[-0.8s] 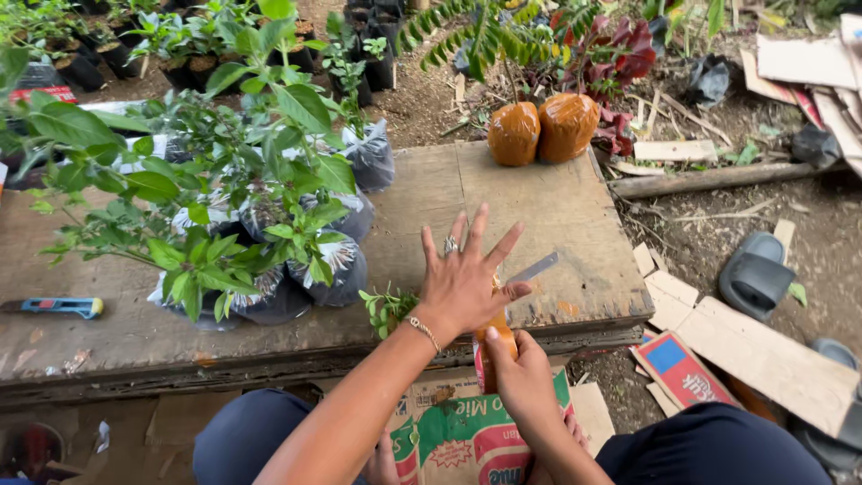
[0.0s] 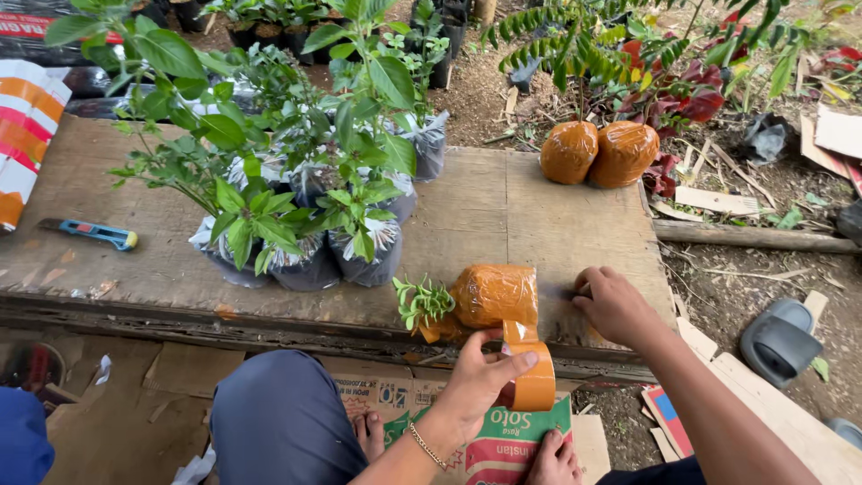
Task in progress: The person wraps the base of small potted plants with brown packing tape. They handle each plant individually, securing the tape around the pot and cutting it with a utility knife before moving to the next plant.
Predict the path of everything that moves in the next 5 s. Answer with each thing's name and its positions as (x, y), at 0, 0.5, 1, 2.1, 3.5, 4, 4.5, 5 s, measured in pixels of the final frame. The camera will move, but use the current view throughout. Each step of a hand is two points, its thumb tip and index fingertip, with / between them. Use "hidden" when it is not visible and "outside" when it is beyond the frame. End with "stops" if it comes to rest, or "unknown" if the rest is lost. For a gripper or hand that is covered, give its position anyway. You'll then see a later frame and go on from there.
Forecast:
brown packing tape roll: (528, 376) (531, 379) (528, 375) hidden (464, 432) (435, 410) (445, 408) (453, 400)
bare metal knife blade: (558, 291) (550, 312) (582, 313) hidden (583, 298) stops
small plant in brown-taped pot: (485, 296) (485, 296) (485, 296) (528, 251) (639, 197) stops
basil plant in plastic-bagged pot: (366, 245) (366, 245) (366, 245) (366, 245) (366, 245) (373, 243) (371, 260) (371, 263)
left hand: (530, 356)/(511, 333) (533, 365)/(509, 336) (531, 361)/(526, 344) (499, 439)/(508, 437) (451, 457)/(473, 439) (428, 416)/(459, 378) (441, 412)/(469, 380) (454, 410)/(477, 376)
right hand: (577, 300)/(581, 286) (584, 317)/(573, 307) (601, 297)/(590, 293) (509, 290)/(554, 206) (379, 296)/(408, 215) (365, 273)/(404, 207) (381, 298)/(405, 222) (372, 306)/(380, 217)

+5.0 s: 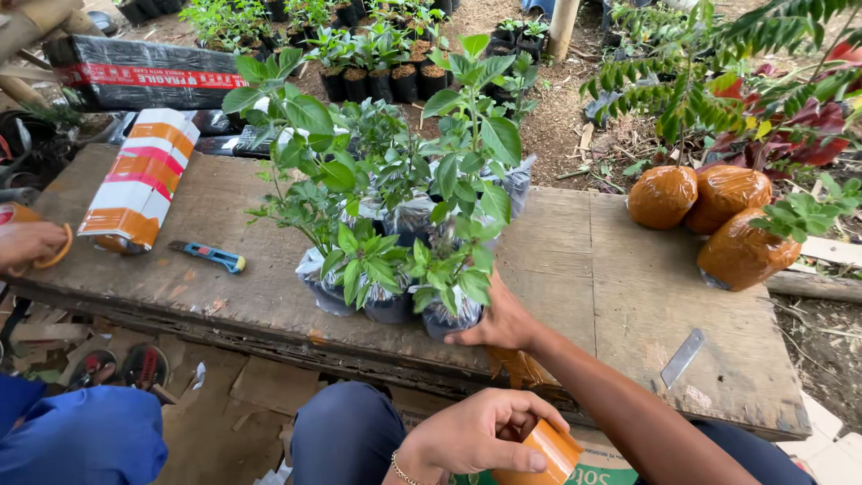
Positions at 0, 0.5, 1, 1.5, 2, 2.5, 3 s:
brown packing tape roll: (539, 455) (534, 434) (537, 381) (582, 400) (583, 403) (605, 404) (622, 401)
basil plant in plastic-bagged pot: (453, 300) (536, 291) (573, 320) (580, 321) stops
left hand: (542, 467)/(564, 431) (539, 428)/(546, 393) (543, 385)/(524, 353) (554, 370)/(555, 372) (546, 363)/(546, 372) (549, 367)/(549, 375) (545, 369)/(547, 381)
right hand: (450, 343)/(461, 255) (511, 324)/(554, 272) (565, 373)/(614, 320) (597, 455)/(592, 401) (608, 436)/(615, 417) (618, 381)/(626, 401) (637, 358)/(640, 391)

